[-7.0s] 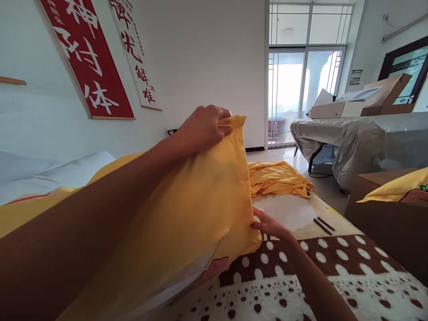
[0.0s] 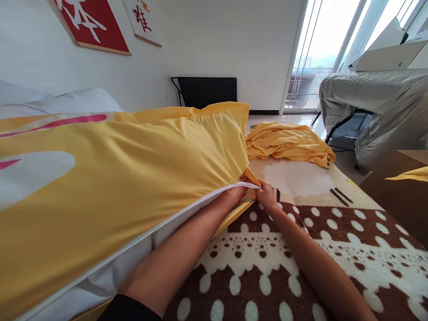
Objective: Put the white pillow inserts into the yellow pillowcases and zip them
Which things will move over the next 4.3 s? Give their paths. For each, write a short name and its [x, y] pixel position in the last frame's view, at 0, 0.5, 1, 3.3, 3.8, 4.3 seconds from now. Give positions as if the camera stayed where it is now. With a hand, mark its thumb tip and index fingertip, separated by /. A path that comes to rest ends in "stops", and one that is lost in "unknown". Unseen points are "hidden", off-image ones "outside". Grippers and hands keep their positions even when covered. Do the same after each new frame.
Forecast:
yellow printed pillowcase: [120, 183] [121, 183] [124, 180] [119, 179] [119, 181] [123, 169]
white pillow insert: hidden hidden [121, 243] [126, 253] [127, 251] [124, 221]
right hand: [255, 190]/[252, 188] [250, 190]/[252, 188] [255, 190]/[254, 185] [251, 187]/[250, 187] [249, 186]/[248, 185] [245, 182]/[242, 189]

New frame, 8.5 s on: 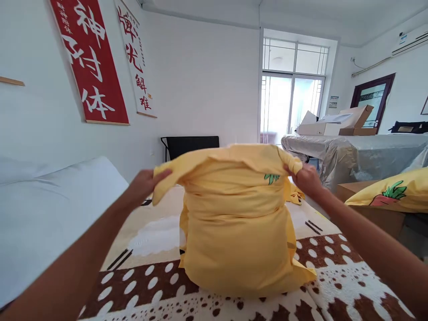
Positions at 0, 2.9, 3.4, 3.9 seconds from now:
yellow printed pillowcase: [237, 227] [245, 246] [261, 262] [265, 264]
white pillow insert: hidden [236, 211] [256, 196] [266, 200]
right hand: [284, 167]/[291, 176] [149, 283]/[153, 284] [202, 210]/[205, 213] [207, 208]/[214, 214]

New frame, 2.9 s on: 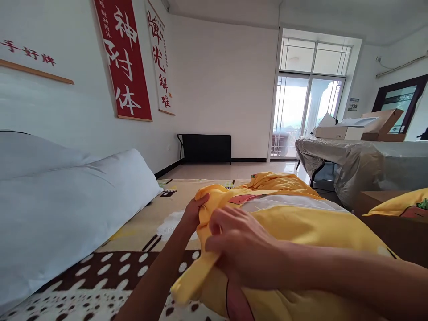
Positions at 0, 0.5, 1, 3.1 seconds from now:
yellow printed pillowcase: [294, 236] [304, 254] [307, 256] [262, 268]
white pillow insert: [281, 203] [293, 192] [303, 197] [257, 203]
right hand: [211, 259]/[213, 260] [241, 202]/[243, 205] [243, 200]/[250, 206] [319, 207]/[315, 214]

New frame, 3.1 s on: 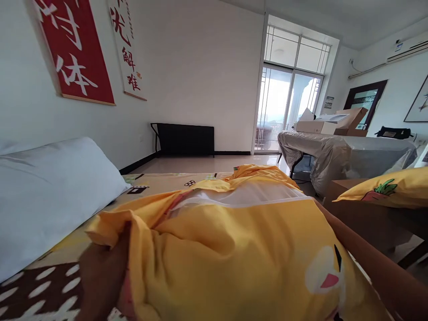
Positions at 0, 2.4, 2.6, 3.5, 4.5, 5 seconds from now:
yellow printed pillowcase: [241, 263] [242, 242] [212, 239] [228, 266] [238, 274] [237, 260]
white pillow insert: [237, 196] [193, 217] [192, 220] [185, 231] [182, 238] [180, 241]
right hand: [298, 198]/[293, 205] [250, 212]/[246, 220] [253, 212]/[249, 209] [268, 204]/[263, 200] [271, 205]/[264, 200] [266, 203]/[262, 199]

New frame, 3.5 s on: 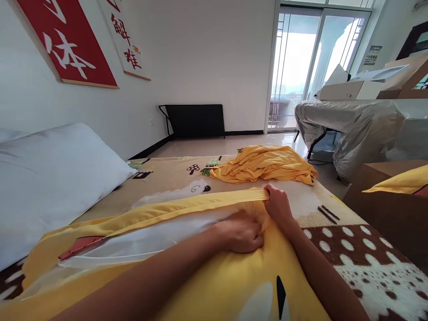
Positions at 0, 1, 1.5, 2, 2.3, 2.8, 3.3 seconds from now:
yellow printed pillowcase: [207, 281] [223, 288] [221, 272] stops
white pillow insert: [150, 241] [149, 247] [149, 250] [148, 251] [147, 251] [148, 254] [143, 255]

